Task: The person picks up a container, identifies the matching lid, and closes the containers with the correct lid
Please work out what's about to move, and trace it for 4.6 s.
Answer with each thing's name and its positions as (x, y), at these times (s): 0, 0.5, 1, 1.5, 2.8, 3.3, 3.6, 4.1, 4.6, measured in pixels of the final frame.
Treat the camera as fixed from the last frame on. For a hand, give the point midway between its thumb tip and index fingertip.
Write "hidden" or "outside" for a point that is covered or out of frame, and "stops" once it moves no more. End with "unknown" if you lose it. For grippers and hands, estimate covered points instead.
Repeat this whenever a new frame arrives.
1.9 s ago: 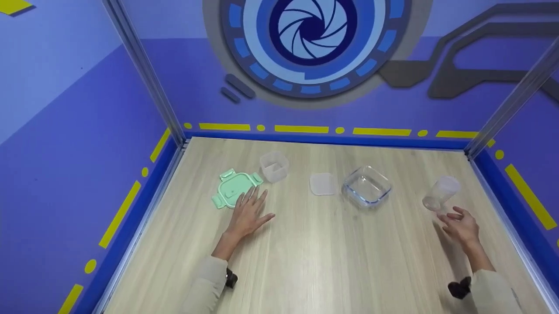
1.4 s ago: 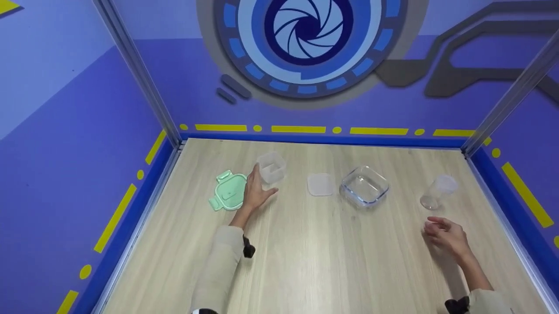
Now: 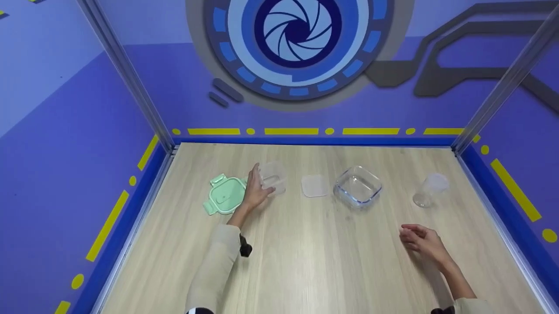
small translucent square plastic container: (273, 179) (291, 209) (292, 229) (296, 232) stops
small translucent square lid: (314, 186) (314, 186) (314, 186) (314, 186) (318, 205) (319, 214) (320, 213) (324, 214) (324, 207)
left hand: (270, 178) (289, 207) (289, 227) (295, 231) (295, 234) stops
right hand: (405, 231) (390, 229) (357, 218) (337, 203) (336, 212) (337, 214) (337, 210) stops

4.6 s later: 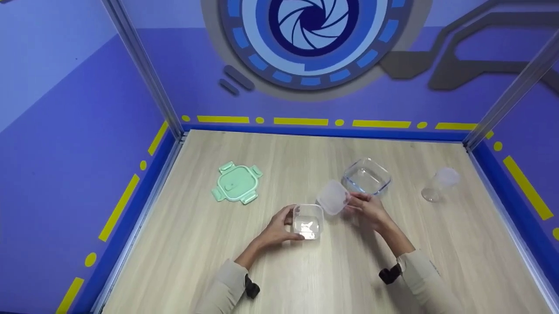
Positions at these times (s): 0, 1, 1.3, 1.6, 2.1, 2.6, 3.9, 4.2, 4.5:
small translucent square lid: (333, 197) (317, 213) (313, 215) stops
right hand: (349, 201) (333, 228) (330, 231) (327, 233) (325, 231) (324, 213) (317, 220) stops

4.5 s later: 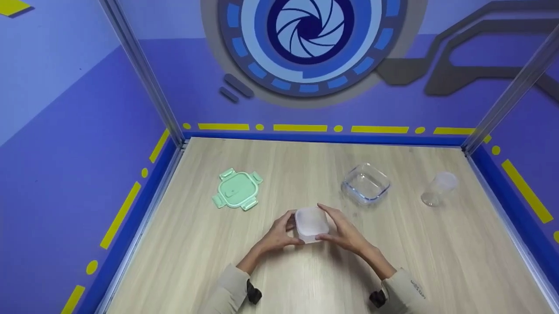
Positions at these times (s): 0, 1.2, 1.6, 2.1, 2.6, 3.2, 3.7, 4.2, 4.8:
right hand: (320, 225) (322, 228) (324, 228) (331, 224) (332, 222) (322, 228) (323, 227) (330, 226) (322, 229)

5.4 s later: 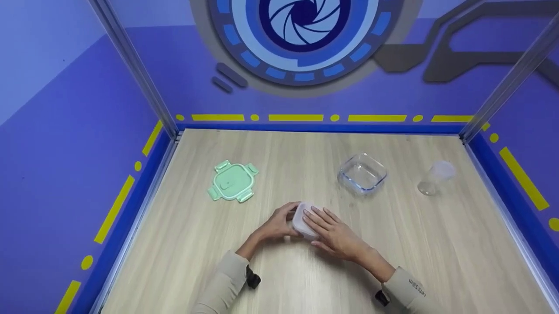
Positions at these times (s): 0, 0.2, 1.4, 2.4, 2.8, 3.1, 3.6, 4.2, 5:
small translucent square plastic container: (306, 224) (307, 224) (309, 224) (280, 157) stops
small translucent square lid: (307, 218) (307, 218) (308, 218) (279, 153) stops
left hand: (307, 223) (307, 222) (307, 222) (279, 163) (277, 166) (277, 165) (269, 177) (260, 203) (263, 215)
right hand: (311, 233) (311, 234) (323, 230) (337, 228) (338, 228) (343, 223) (379, 193) (381, 183) (378, 186)

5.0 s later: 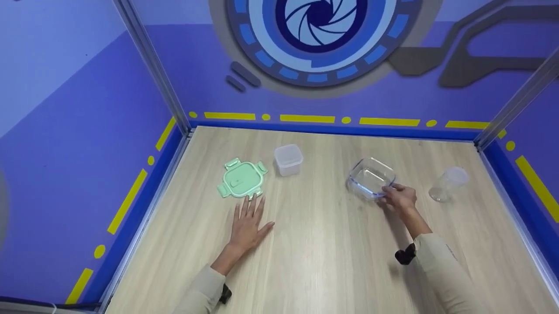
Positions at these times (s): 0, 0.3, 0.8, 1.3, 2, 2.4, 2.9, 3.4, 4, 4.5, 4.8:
square glass container: (370, 179) (369, 183) (356, 197) (333, 218) (325, 218) stops
left hand: (271, 213) (272, 212) (273, 213) (273, 212) (272, 212) (274, 212) (261, 195) (229, 172) (231, 181) stops
right hand: (388, 190) (389, 193) (379, 203) (356, 220) (346, 220) stops

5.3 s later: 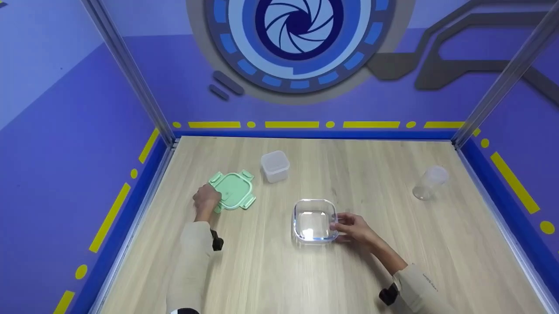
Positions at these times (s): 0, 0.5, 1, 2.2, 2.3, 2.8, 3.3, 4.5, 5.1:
mint green lid with clip tabs: (231, 190) (231, 191) (230, 192) (230, 196) (230, 197) (243, 199) (280, 196) (309, 215) (310, 218)
left hand: (218, 200) (215, 196) (212, 193) (215, 199) (216, 201) (234, 199) (275, 199) (301, 232) (305, 233)

